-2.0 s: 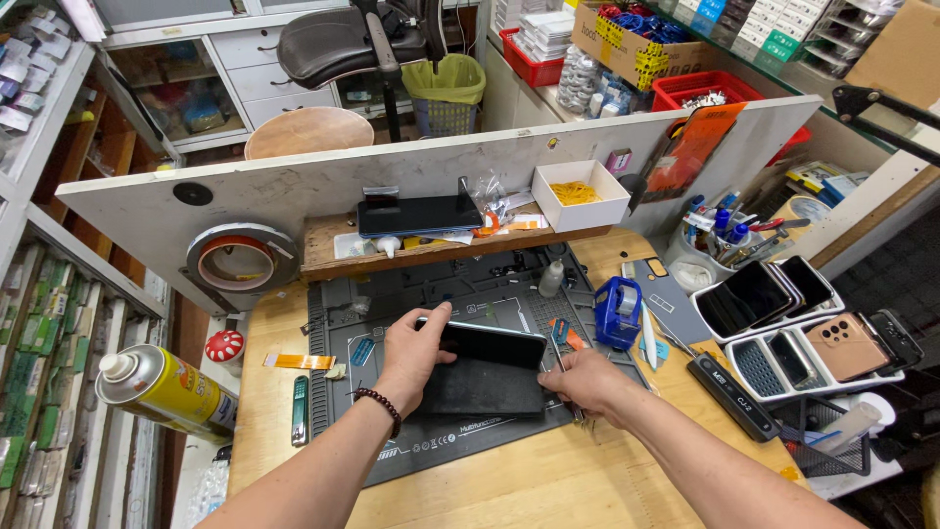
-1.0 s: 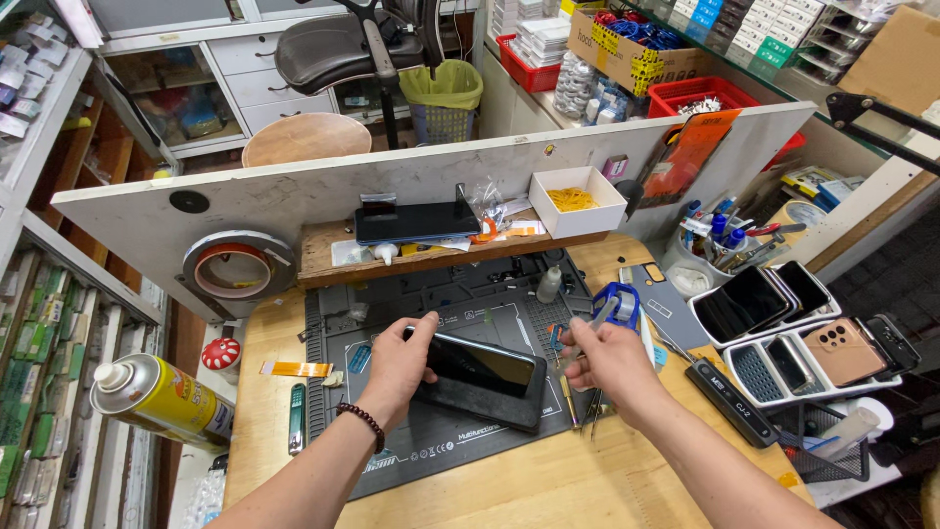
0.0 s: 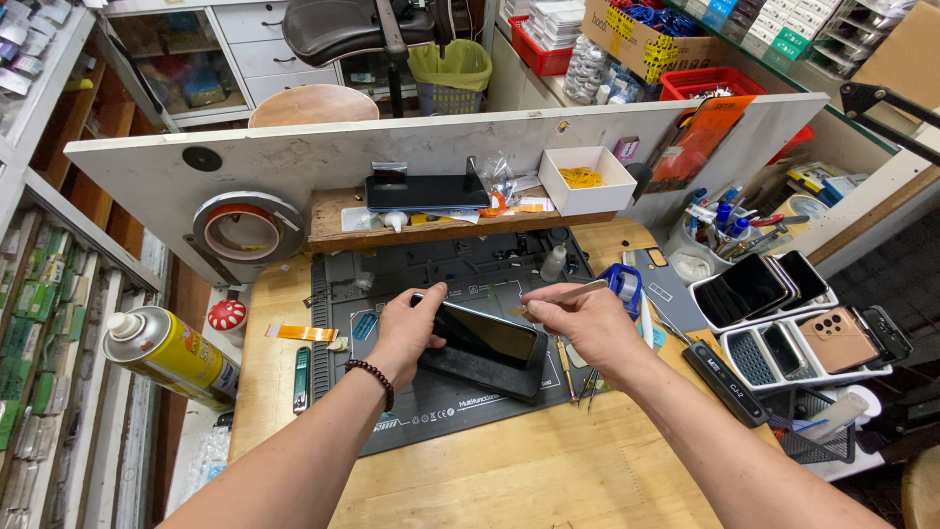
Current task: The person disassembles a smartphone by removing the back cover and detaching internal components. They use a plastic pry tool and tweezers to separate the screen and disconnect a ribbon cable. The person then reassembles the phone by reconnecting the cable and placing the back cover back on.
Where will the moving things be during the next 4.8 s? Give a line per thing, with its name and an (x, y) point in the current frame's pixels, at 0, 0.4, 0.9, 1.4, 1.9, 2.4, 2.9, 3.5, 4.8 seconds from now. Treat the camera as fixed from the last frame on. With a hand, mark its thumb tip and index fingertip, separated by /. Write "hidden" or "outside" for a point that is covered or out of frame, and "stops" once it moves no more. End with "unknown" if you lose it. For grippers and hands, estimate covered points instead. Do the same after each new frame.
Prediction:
flat metal pry tool: (567, 294) (566, 291) (566, 297) (562, 302) (543, 333) (553, 300) (513, 279) (497, 299) (524, 281)
right hand: (534, 304)/(524, 300) (538, 304)/(530, 308) (535, 310)/(531, 316) (534, 315)/(531, 314) (526, 335)/(521, 320) (526, 314)/(523, 310) (487, 295)/(483, 291) (480, 309)/(477, 301) (497, 297)/(492, 298)

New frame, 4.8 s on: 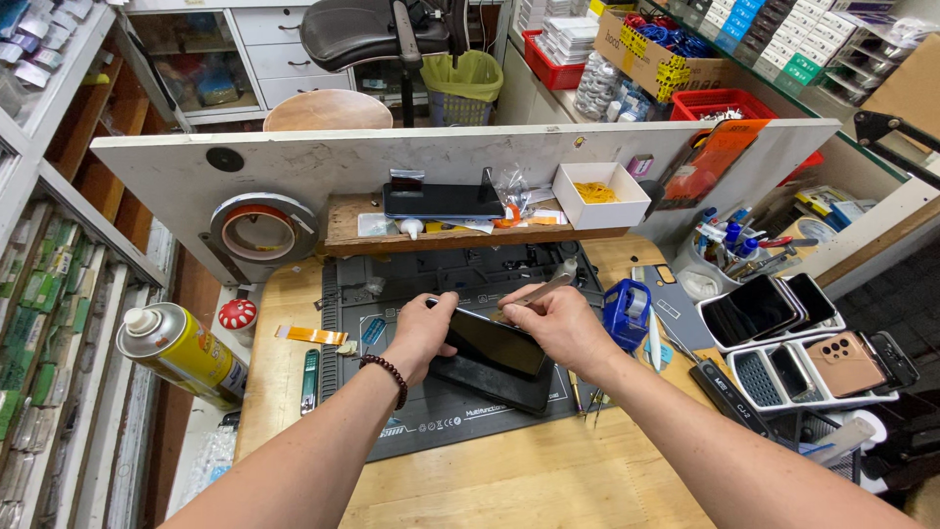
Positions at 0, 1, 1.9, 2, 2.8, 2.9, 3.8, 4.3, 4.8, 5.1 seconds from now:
smartphone with black screen and exposed battery: (491, 341) (473, 339) (491, 315) (494, 321) (504, 327) (502, 329) (496, 331) (497, 315) (496, 309) (508, 328)
flat metal pry tool: (536, 294) (492, 311) (538, 255) (541, 258) (551, 268) (545, 279) (572, 264) (579, 270) (551, 329) (593, 311)
left hand: (452, 295)/(455, 309) (453, 291)/(453, 316) (466, 277)/(477, 273) (465, 276)/(476, 275) (463, 271)/(477, 274) (464, 274)/(476, 277) (524, 310)/(509, 289) (521, 304)/(510, 298) (522, 310)/(498, 305) (513, 351)/(490, 325)
right hand: (508, 309)/(503, 310) (480, 321)/(478, 314) (504, 259)/(489, 255) (508, 263)/(494, 256) (513, 273)/(499, 265) (509, 279)/(499, 271) (533, 272)/(522, 270) (538, 271)/(526, 265) (529, 307)/(528, 286) (556, 318)/(546, 315)

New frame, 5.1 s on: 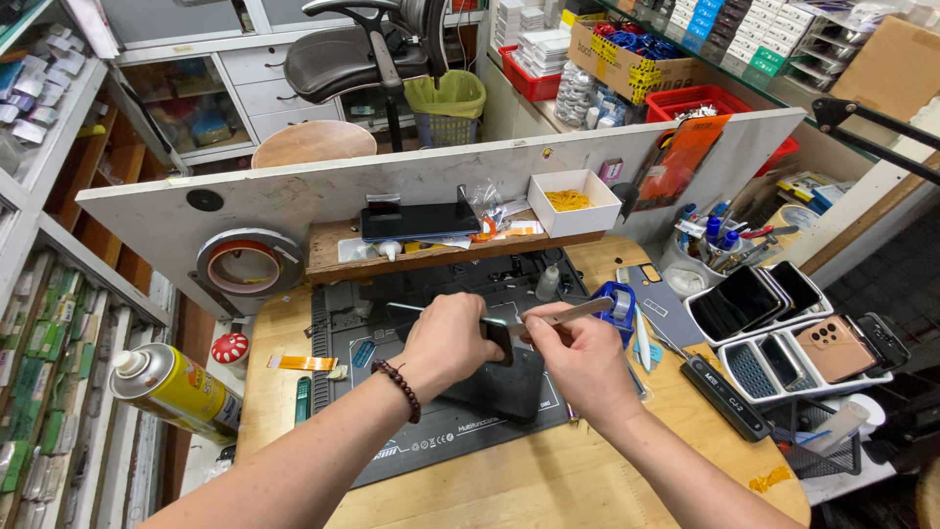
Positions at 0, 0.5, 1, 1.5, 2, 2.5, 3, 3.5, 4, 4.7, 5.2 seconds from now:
smartphone with black screen and exposed battery: (489, 336) (486, 362) (476, 363) (455, 361) (455, 360) (444, 351) (427, 352) (420, 370) (411, 354) (437, 349) (445, 354)
flat metal pry tool: (568, 313) (540, 332) (506, 347) (483, 358) (482, 333) (451, 293) (432, 300) (402, 327) (416, 313) (437, 292) (462, 338)
left hand: (495, 359)/(472, 336) (479, 373)/(472, 340) (470, 360)/(459, 341) (444, 360)/(434, 329) (442, 358)/(430, 339) (441, 335)/(416, 307) (435, 332)/(416, 308) (429, 329)/(423, 315) (424, 332)/(422, 318) (436, 327)/(421, 311) (442, 328)/(420, 310)
right hand: (533, 323)/(524, 320) (511, 340)/(505, 339) (497, 356)/(492, 345) (470, 359)/(466, 350) (466, 344)/(463, 337) (427, 306)/(423, 300) (409, 313)/(404, 307) (396, 328)/(392, 320) (395, 316)/(394, 309) (425, 290)/(419, 292) (457, 354)/(463, 341)

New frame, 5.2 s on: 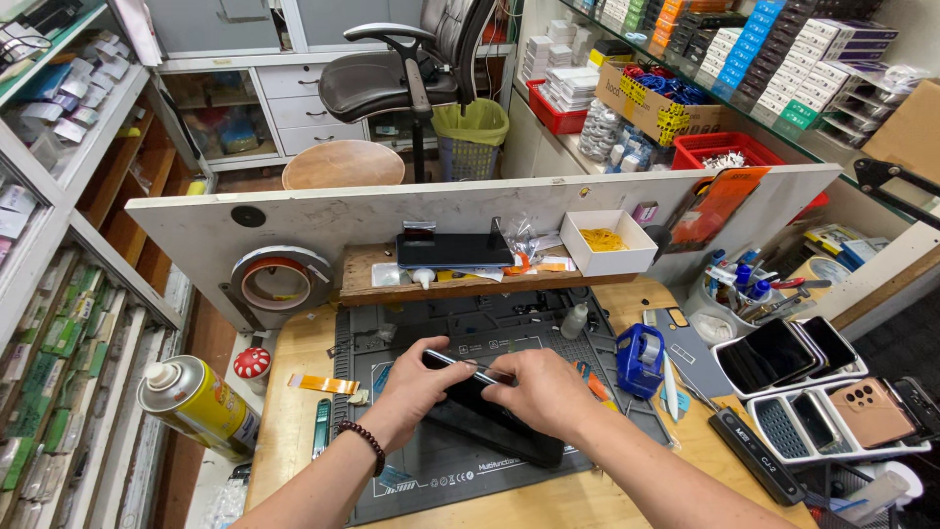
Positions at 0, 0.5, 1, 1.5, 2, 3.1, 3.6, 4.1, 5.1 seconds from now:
smartphone with black screen and exposed battery: (473, 392) (474, 373) (491, 370) (491, 363) (492, 361) (520, 371) (526, 393) (532, 394) (472, 422)
flat metal pry tool: (492, 378) (505, 342) (520, 304) (527, 336) (504, 335) (555, 335) (543, 336) (552, 336) (533, 350)
left hand: (472, 366)/(448, 343) (484, 343)/(413, 328) (519, 368)/(493, 319) (512, 369)/(480, 298) (514, 371)/(486, 302) (515, 407)/(522, 326) (510, 426)/(531, 348) (516, 432)/(530, 349) (468, 359)/(518, 382)
right hand: (487, 395)/(492, 381) (490, 376)/(495, 367) (518, 349)/(521, 299) (518, 350)/(513, 306) (520, 347)/(514, 304) (563, 377)/(562, 372) (556, 374)/(540, 354) (561, 370)/(542, 354) (533, 366)/(530, 370)

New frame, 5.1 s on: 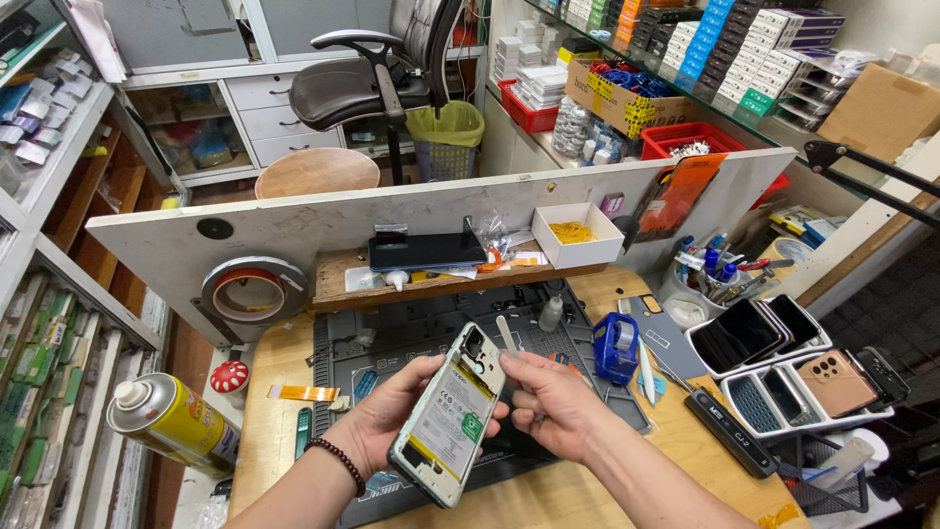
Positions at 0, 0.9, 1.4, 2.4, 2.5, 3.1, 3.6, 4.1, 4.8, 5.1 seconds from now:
smartphone with black screen and exposed battery: (451, 414) (482, 392) (480, 398) (484, 405) (483, 405) (486, 405) (477, 408) stops
flat metal pry tool: (508, 341) (545, 356) (541, 357) (580, 394) (575, 392) (569, 393) (570, 398) (569, 395) hidden hidden
pale green phone housing frame: (457, 404) (491, 387) (489, 393) (498, 404) (496, 402) (498, 401) (476, 363) (364, 395) (435, 372) (463, 365)
left hand: (443, 353)/(494, 373) (474, 441)/(455, 384) (468, 445)/(450, 391) (465, 438)/(469, 381) (466, 441)/(468, 380) (474, 442)/(476, 372) (474, 405)/(444, 355) (329, 377)/(383, 399) (397, 352)/(462, 373) (435, 360)/(466, 370)
right hand: (509, 356)/(506, 360) (531, 375)/(537, 383) (538, 365)/(532, 388) (578, 412)/(587, 408) (576, 412)/(584, 410) (574, 414)/(581, 412) (575, 415)/(582, 412) (575, 414)/(583, 411) (494, 367)/(491, 387) (487, 381)/(496, 371)

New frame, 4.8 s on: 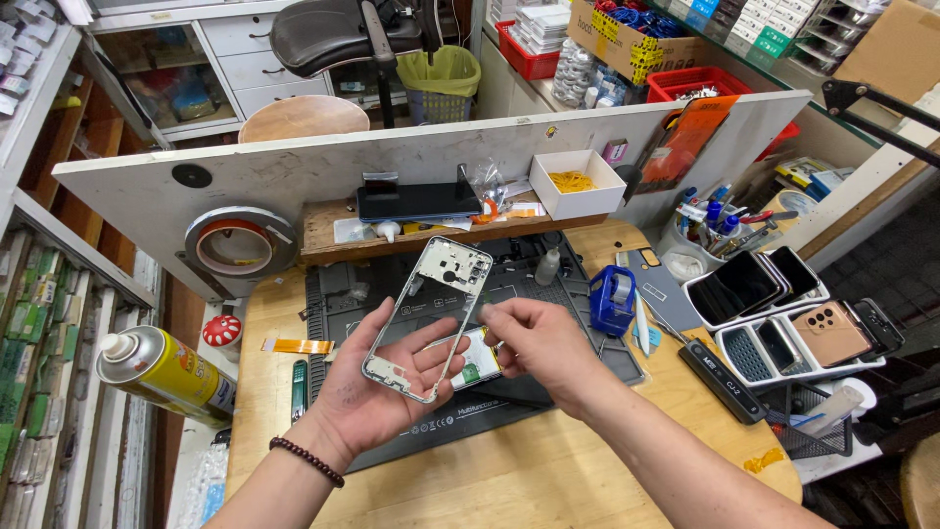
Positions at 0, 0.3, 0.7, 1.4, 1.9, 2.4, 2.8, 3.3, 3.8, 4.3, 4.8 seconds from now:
smartphone with black screen and exposed battery: (473, 357) (473, 357) (473, 357) (473, 357) (473, 357) (473, 357) (475, 355) (499, 333) (476, 335) (485, 336) (491, 346)
pale green phone housing frame: (429, 319) (457, 313) (539, 304) (691, 276) (663, 280) stops
left hand: (389, 299)/(456, 321) (429, 307)/(461, 318) (522, 315)/(530, 311) (486, 337)/(486, 333) (463, 345)/(463, 342) (455, 336)/(449, 328) (472, 402)/(457, 345) (497, 369)/(461, 320) (457, 326)/(465, 319) (466, 302)/(470, 309) (474, 314)/(478, 318)
right hand: (489, 315)/(486, 335) (482, 329)/(491, 320) (525, 359)/(564, 299) (670, 314)/(712, 278) (651, 311)/(683, 280) (652, 312)/(678, 277) (606, 322)/(605, 309) (512, 342)/(499, 340) (500, 317)/(485, 320) (492, 315)/(486, 317) (499, 304)/(492, 319)

